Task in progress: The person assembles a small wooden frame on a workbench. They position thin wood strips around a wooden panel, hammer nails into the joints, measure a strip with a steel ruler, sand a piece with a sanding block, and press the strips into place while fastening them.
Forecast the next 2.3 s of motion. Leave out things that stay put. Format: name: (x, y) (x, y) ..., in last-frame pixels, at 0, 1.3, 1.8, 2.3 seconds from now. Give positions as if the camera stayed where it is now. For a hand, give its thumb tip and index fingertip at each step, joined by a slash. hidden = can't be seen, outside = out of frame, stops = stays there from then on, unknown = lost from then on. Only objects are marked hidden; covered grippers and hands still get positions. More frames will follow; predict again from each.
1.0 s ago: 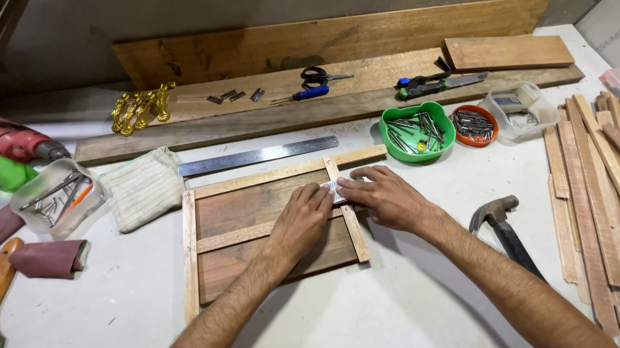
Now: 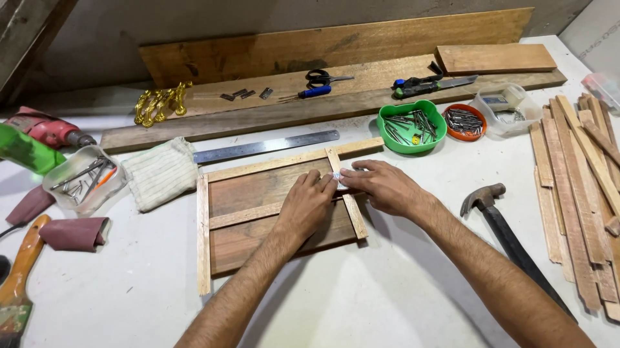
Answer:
small folded whitish sandpaper piece: (338, 180) (337, 166) (341, 174) (337, 165)
left hand: (329, 200)/(330, 181) (320, 182)/(328, 167) (328, 193)/(333, 177) (328, 182)/(328, 170)
right hand: (363, 193)/(340, 179) (359, 193)/(338, 166) (355, 192)/(342, 177) (364, 175)/(339, 165)

